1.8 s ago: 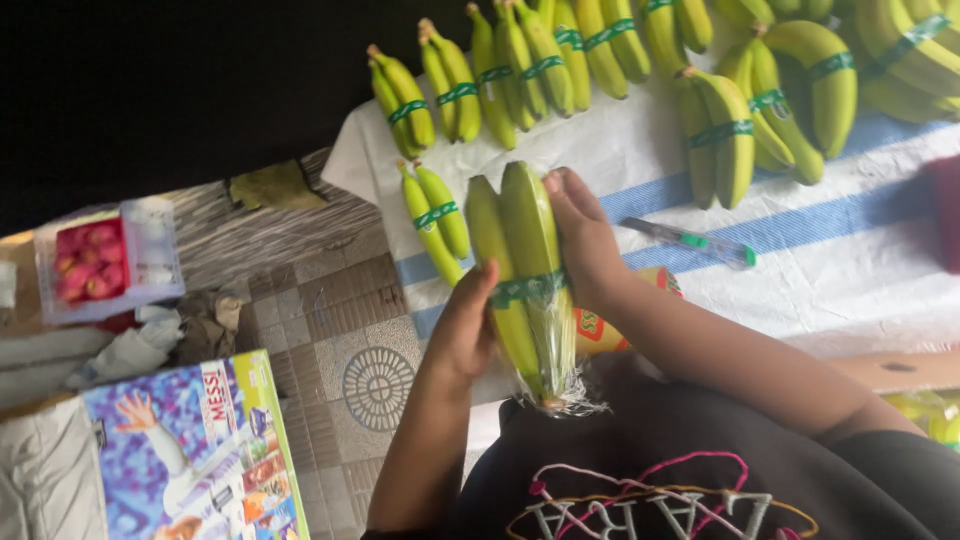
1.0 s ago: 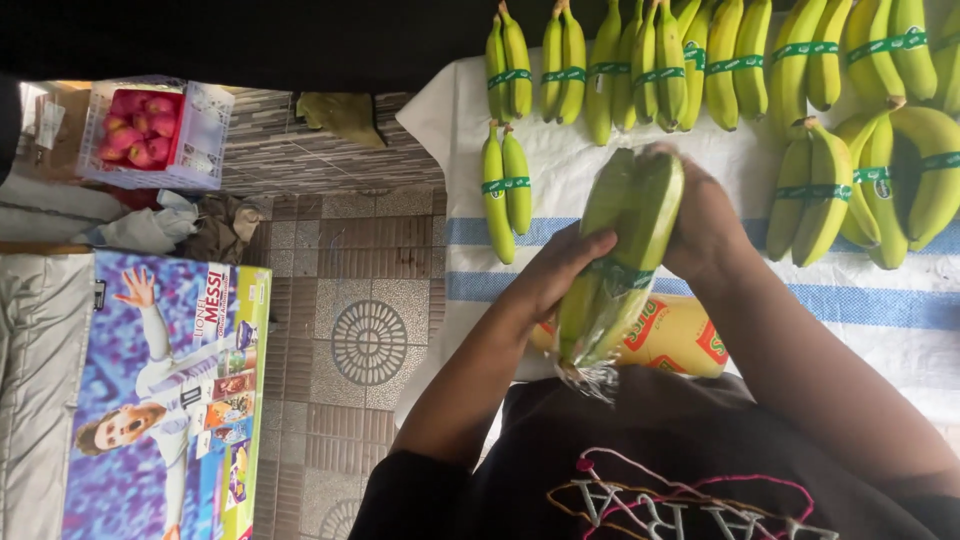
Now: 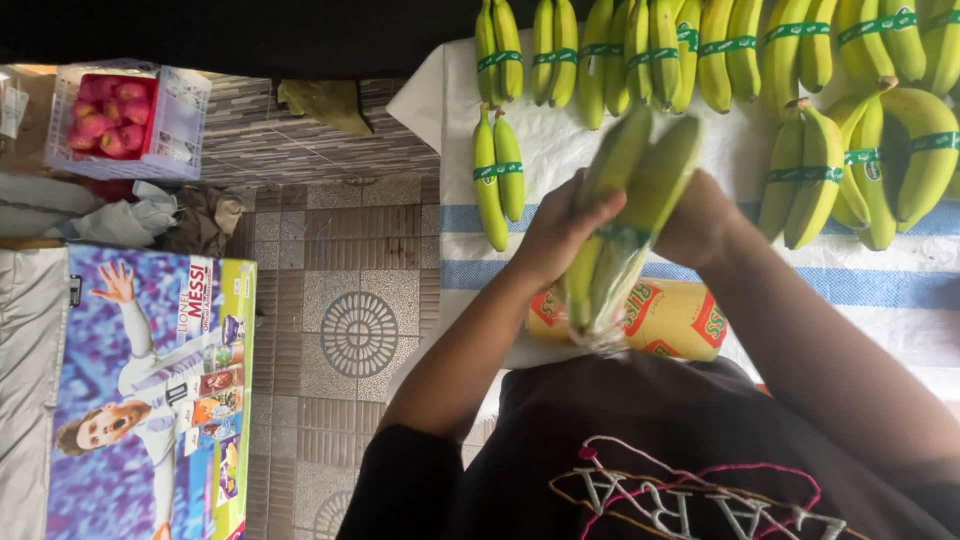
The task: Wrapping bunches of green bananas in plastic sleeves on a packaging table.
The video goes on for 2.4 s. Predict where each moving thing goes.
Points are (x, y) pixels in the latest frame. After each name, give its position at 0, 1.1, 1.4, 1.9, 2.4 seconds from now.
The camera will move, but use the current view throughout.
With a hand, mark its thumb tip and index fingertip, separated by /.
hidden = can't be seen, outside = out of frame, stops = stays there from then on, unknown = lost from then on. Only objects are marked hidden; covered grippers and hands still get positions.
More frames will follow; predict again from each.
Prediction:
green banana bunch with green tape: (627, 225) (583, 196) (577, 193) (591, 199) (586, 214)
left hand: (618, 196)/(614, 192) (555, 165)/(597, 177) (550, 165)/(590, 174) (564, 179)/(594, 190) (572, 191)/(605, 197)
right hand: (635, 195)/(617, 172) (592, 239)/(614, 191) (607, 208)/(618, 217) (629, 175)/(638, 175) (624, 207)/(631, 205)

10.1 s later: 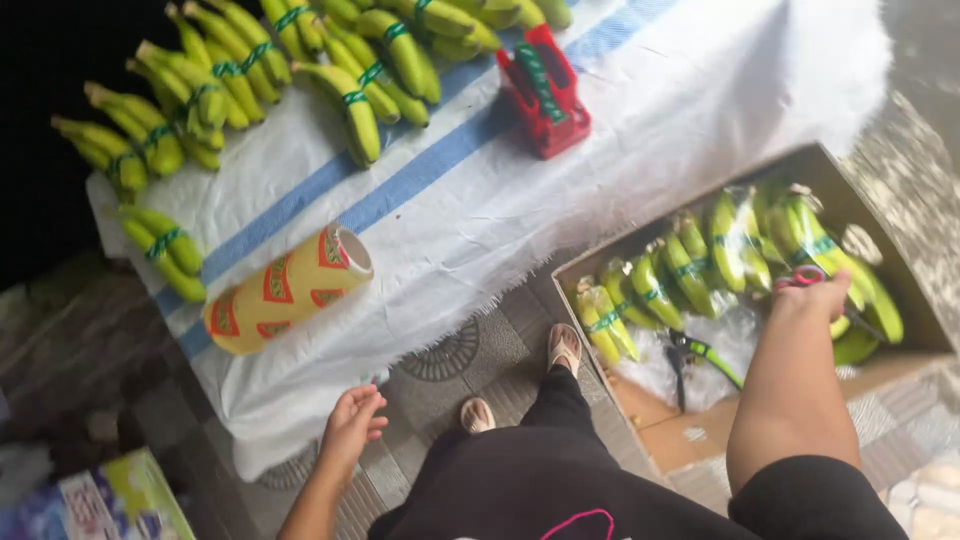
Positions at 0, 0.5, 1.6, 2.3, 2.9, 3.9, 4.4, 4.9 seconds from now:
green banana bunch with green tape: (818, 252) (803, 209) hidden hidden hidden hidden hidden hidden
pair of long green bananas with green tape: (165, 247) (165, 247) (153, 241) (159, 182) (304, 205) (235, 277) (236, 299) (230, 299)
scissors with pink and blue handles: (822, 291) (807, 243) (350, 202) (293, 212) stops
left hand: (376, 399)/(377, 395) (390, 411)/(385, 402) (210, 249)/(147, 257) (136, 257)/(163, 226) (223, 256)/(220, 265) (156, 301)/(162, 293) (178, 254)/(190, 258) (193, 255)/(211, 265)
right hand: (844, 270)/(829, 285) (844, 238)/(827, 251) (384, 233)/(363, 190) (181, 209)/(185, 198) (323, 230)/(322, 223) (239, 287)/(249, 268) (234, 287)/(266, 289) (211, 245)/(247, 252)

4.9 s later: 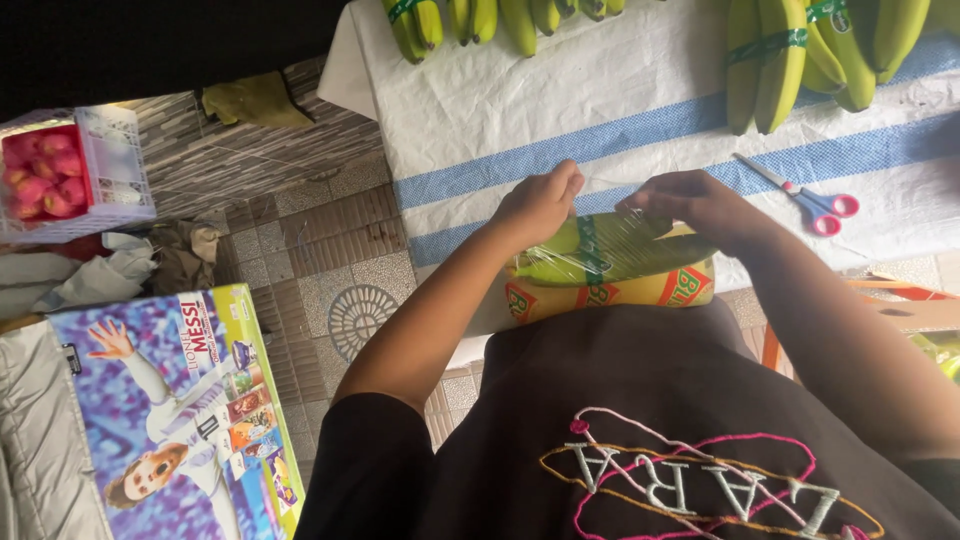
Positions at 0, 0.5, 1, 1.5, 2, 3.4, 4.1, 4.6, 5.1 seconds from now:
pair of long green bananas with green tape: (600, 251) (599, 248) (594, 250) (590, 244) (575, 241) (610, 234) (576, 192) (653, 215) (637, 242)
left hand: (581, 181)/(576, 194) (580, 217)/(587, 204) (576, 184)/(572, 199) (582, 211)/(577, 222) (545, 222)/(560, 204) (513, 207)/(528, 218) (516, 218)/(534, 234) (496, 200)/(507, 210) (494, 175)/(488, 150)
right hand: (632, 186)/(628, 196) (730, 190)/(713, 188) (679, 182)/(675, 201) (686, 198)/(670, 189) (615, 280)/(567, 202) (641, 219)/(608, 229) (610, 243)/(579, 142) (694, 210)/(688, 228) (625, 199)/(621, 221)

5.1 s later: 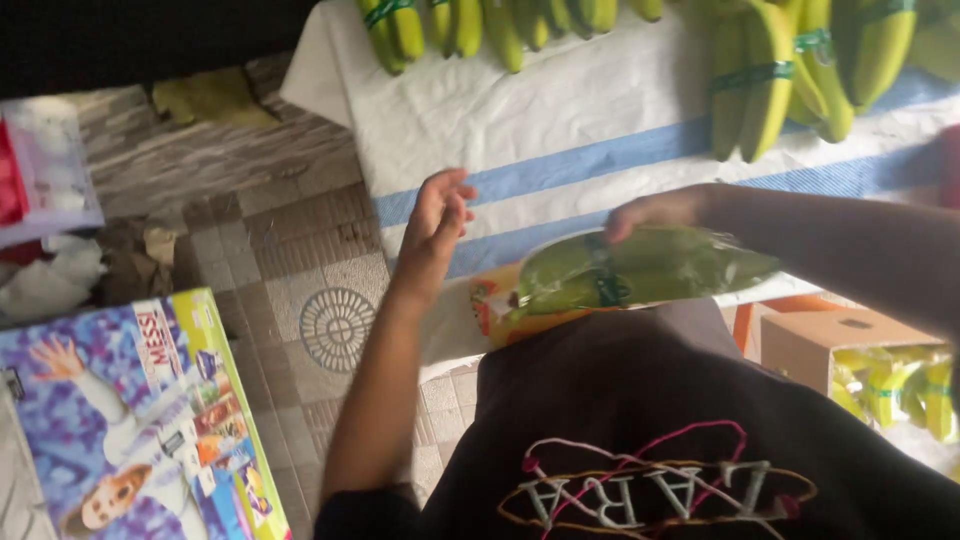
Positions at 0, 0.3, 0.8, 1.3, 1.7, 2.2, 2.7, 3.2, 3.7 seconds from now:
pair of long green bananas with green tape: (622, 270) (616, 264) (575, 225) (586, 216) (592, 217) (586, 191) (549, 131) (519, 174) (563, 186)
scissors with pink and blue handles: hidden hidden (770, 222) (711, 233) (656, 243) (564, 264) (581, 199) (605, 171) (673, 204)
left hand: (482, 214)/(474, 182) (620, 293)/(609, 236) (568, 198)/(580, 227) (573, 193)/(585, 199) (578, 194)/(596, 203) (575, 167)/(597, 188) (528, 109)/(549, 123) (485, 139)/(538, 157) (516, 160)/(596, 171)
right hand: (610, 226)/(605, 246) (605, 206)/(594, 218) (783, 254)/(795, 232) unknown

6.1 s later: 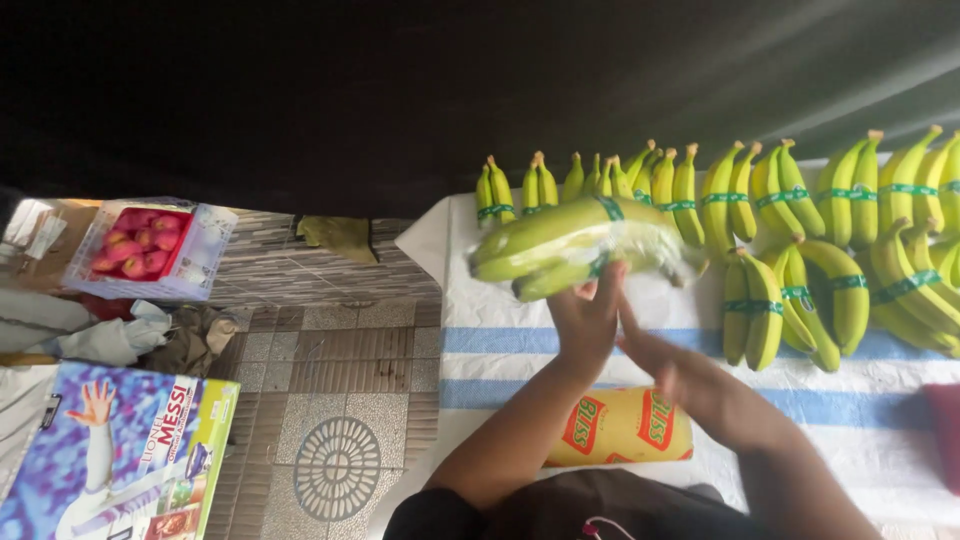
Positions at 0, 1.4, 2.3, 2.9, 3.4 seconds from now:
pair of long green bananas with green tape: (582, 245) (625, 370) (650, 400) (750, 508) outside
left hand: (618, 265)/(601, 297) (585, 405)/(601, 321) (603, 434)/(638, 343) (812, 518)/(777, 488) (862, 461)/(827, 447)
right hand: (678, 367)/(614, 299) (727, 370)/(725, 378) (723, 380)/(697, 361) outside/(790, 479) outside

